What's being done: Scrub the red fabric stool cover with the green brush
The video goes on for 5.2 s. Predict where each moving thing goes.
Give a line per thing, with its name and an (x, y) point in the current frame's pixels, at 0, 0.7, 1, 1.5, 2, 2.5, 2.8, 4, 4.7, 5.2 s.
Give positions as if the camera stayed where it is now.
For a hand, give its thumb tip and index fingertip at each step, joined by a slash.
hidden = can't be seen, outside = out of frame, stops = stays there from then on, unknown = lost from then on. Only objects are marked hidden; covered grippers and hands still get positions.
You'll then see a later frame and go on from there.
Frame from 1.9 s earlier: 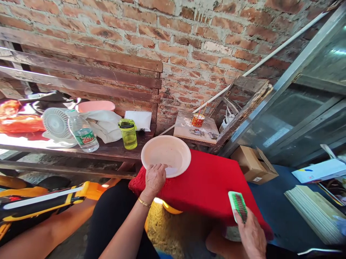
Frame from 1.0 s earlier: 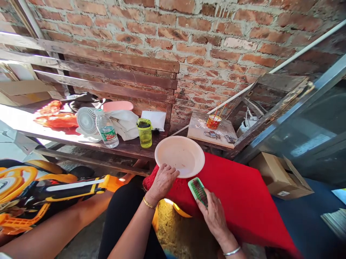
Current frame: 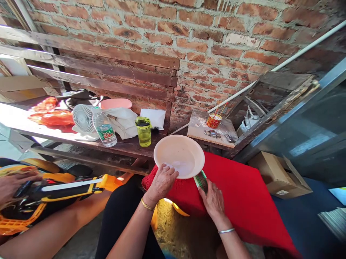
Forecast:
green scrub brush: (201, 181) (233, 178) (206, 161) (258, 172) (220, 167) (233, 174) (288, 211) (269, 208) (281, 214) (282, 217)
left hand: (173, 175)/(176, 177) (184, 180)/(185, 179) (183, 180)/(186, 178) (181, 180)/(185, 177) (180, 179)/(185, 176) (180, 179)/(185, 176) (180, 178)/(184, 175) (185, 197)/(189, 185) (183, 204)/(188, 185) (184, 205)/(188, 185)
right hand: (202, 187)/(207, 180) (234, 179)/(239, 178) (205, 165)/(208, 161) (256, 172)/(263, 177) (221, 170)/(225, 167) (233, 177)/(239, 176) (287, 209)/(295, 218) (273, 217)/(278, 213) (282, 220)/(285, 218) (278, 218)/(286, 220)

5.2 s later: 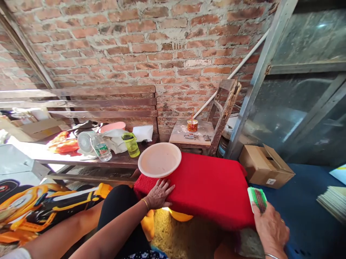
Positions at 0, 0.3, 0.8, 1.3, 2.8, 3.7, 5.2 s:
green scrub brush: (257, 199) (206, 191) (259, 199) (224, 193) (189, 187) (217, 193) (187, 164)
left hand: (170, 205)/(174, 186) (172, 205)/(174, 185) (172, 205)/(174, 185) (172, 205)/(174, 185) (172, 203)/(175, 185) (173, 206)/(175, 186) (179, 196)/(181, 188)
right hand: (252, 201)/(263, 202) (209, 198)/(213, 191) (253, 197)/(265, 203) (224, 199)/(230, 194) (190, 193)/(195, 184) (219, 201)/(224, 193) (190, 168)/(192, 162)

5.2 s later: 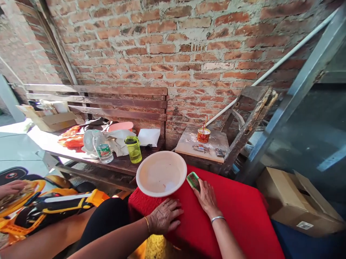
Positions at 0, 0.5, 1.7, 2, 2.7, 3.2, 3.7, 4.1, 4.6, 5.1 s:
green scrub brush: (194, 181) (268, 200) (249, 205) (214, 198) (236, 201) (261, 213) (225, 203) (256, 213) (209, 200) (197, 203)
left hand: (179, 223)/(183, 212) (177, 220)/(183, 212) (177, 216)/(183, 211) stops
right hand: (196, 187)/(199, 180) (266, 201)/(277, 208) (251, 211)/(256, 207) (215, 204)/(220, 198) (238, 209)/(244, 204) (260, 217)/(271, 219) (227, 210)/(233, 204) (255, 219)/(266, 219) (214, 209)/(218, 200) (197, 209)/(201, 197)

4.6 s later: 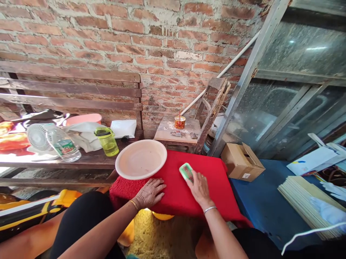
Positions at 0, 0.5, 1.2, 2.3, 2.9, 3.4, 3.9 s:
green scrub brush: (187, 173) (177, 177) (220, 176) (182, 182) (217, 178) (220, 186) (195, 190)
right hand: (190, 178)/(193, 172) (177, 182)/(180, 173) (219, 177)/(226, 175) (184, 187)/(185, 178) (216, 181)/(221, 177) (220, 189)/(226, 184) (198, 195)/(197, 183)

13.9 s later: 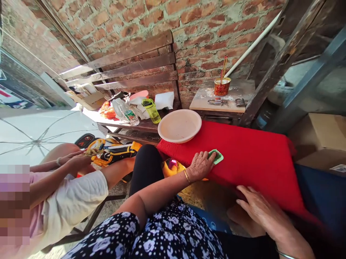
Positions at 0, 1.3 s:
right hand: (241, 198)/(237, 188) (243, 186)/(238, 188)

